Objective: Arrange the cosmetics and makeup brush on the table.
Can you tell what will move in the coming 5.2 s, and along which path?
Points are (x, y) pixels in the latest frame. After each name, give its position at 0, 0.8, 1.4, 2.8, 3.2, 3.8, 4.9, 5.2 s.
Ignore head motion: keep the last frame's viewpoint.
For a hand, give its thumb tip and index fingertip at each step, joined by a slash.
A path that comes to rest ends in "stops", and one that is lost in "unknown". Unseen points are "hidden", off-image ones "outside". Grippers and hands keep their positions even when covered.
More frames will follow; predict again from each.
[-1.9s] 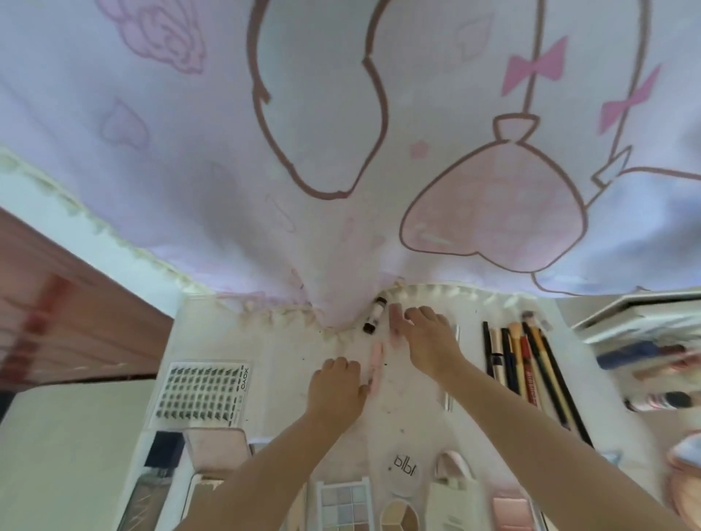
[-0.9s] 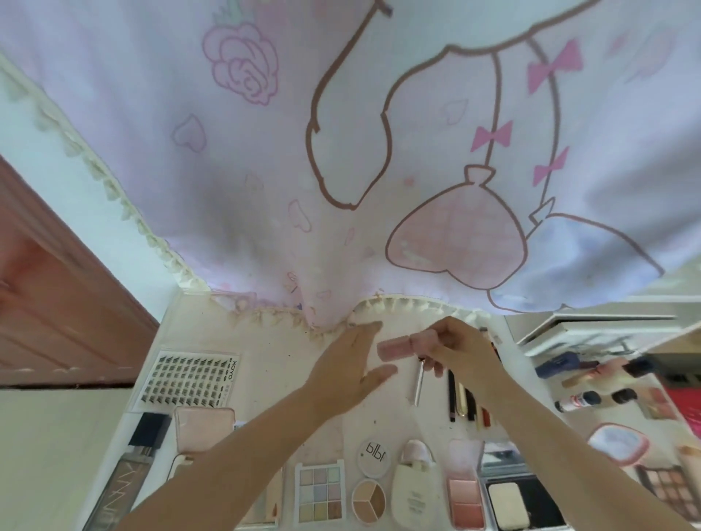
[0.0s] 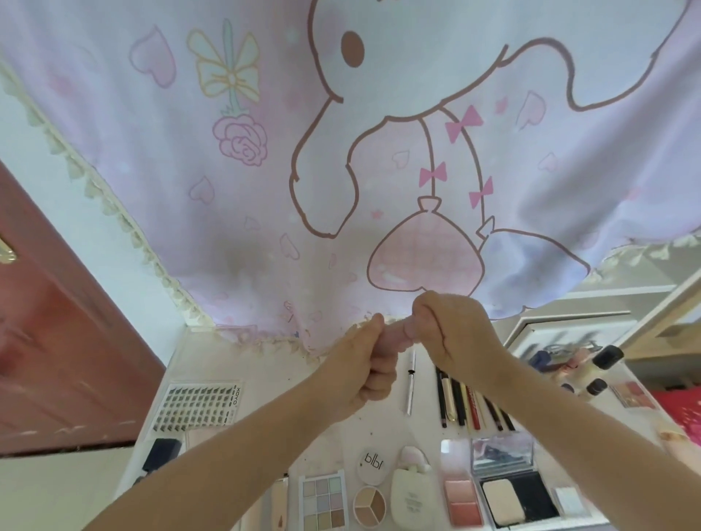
dusty pink lip gloss tube: (396, 336) (403, 311) (410, 320) (517, 373) (508, 371) (507, 364) stops
slim pink patterned lip tube: (353, 386) (353, 386) (353, 386) (353, 386) (353, 386) (353, 386) (372, 373) (383, 352)
left hand: (378, 307)/(416, 347) (371, 299)/(377, 319) (378, 308)/(386, 331) (507, 372)/(496, 372) (498, 366)/(493, 363) (458, 360)/(460, 349) (334, 383)/(315, 360) (374, 359)/(386, 354)
right hand: (416, 298)/(415, 317) (408, 300)/(410, 321) (416, 310)/(409, 303) (538, 366)/(532, 366) (536, 392)/(532, 374) (527, 380)/(522, 360) (381, 381)/(380, 388) (400, 371)/(397, 366)

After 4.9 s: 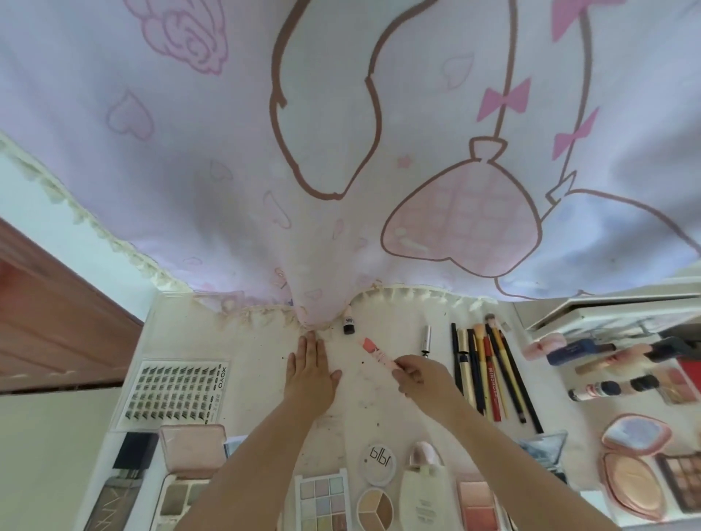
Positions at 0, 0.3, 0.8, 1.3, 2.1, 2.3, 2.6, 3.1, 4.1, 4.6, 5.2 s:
slim pink patterned lip tube: (383, 358) (401, 347) (425, 346) (503, 413) (588, 391) (590, 386) (574, 392) (543, 378) (563, 374) stops
left hand: (336, 362)/(314, 333) (389, 355)/(404, 347) (422, 347)/(408, 368) (498, 425)/(486, 401) (568, 383)/(565, 387) (565, 377)/(566, 380) (567, 381)/(572, 373) (556, 369)/(552, 368) (555, 363)/(557, 348) (383, 337)/(367, 324) (344, 326)/(334, 325)
right hand: (394, 370)/(392, 378) (423, 373)/(422, 371) (461, 340)/(454, 342) (507, 412)/(531, 446) (603, 435)/(612, 411) (608, 431)/(614, 407) (584, 419)/(588, 410) (545, 391)/(537, 390) (566, 398)/(559, 392) (453, 358)/(448, 352) (402, 346)/(389, 325)

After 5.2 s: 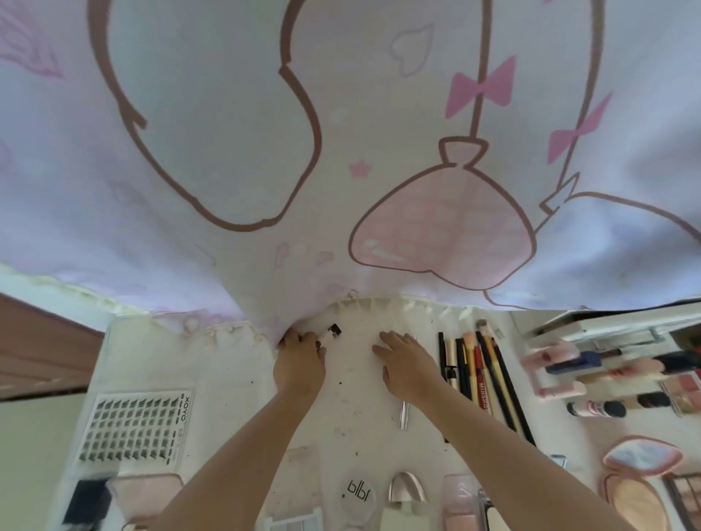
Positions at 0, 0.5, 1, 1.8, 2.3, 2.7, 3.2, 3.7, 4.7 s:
small pale bottle with black cap and barcode: (326, 336) (333, 370) (407, 374) (433, 352) (493, 347) (505, 337) (542, 312) (552, 303) (520, 310)
left hand: (319, 343)/(309, 340) (333, 374)/(333, 385) (396, 372)/(428, 333) (438, 352)/(426, 347) (494, 350)/(494, 344) (498, 328)/(496, 359) (508, 365)/(510, 354) (527, 274)/(527, 330) (497, 298)/(500, 328)
right hand: (384, 362)/(370, 337) (401, 370)/(389, 358) (460, 383)/(440, 377) (502, 379)/(482, 364) (517, 313)/(529, 355) (538, 300)/(529, 307) (547, 281)/(580, 328) (573, 263)/(599, 313) (550, 327)/(568, 272)

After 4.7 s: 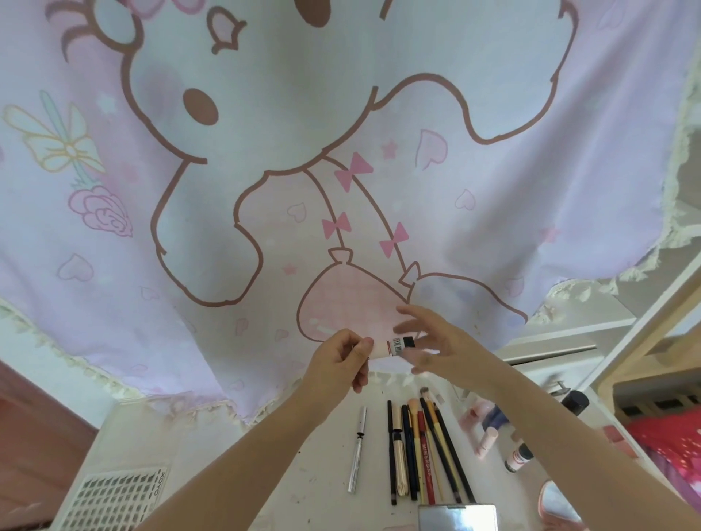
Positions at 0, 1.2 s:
small pale bottle with black cap and barcode: (387, 347) (484, 420)
left hand: (368, 339)/(368, 357) (448, 405)/(453, 428)
right hand: (394, 352)/(391, 314) (495, 429)/(475, 417)

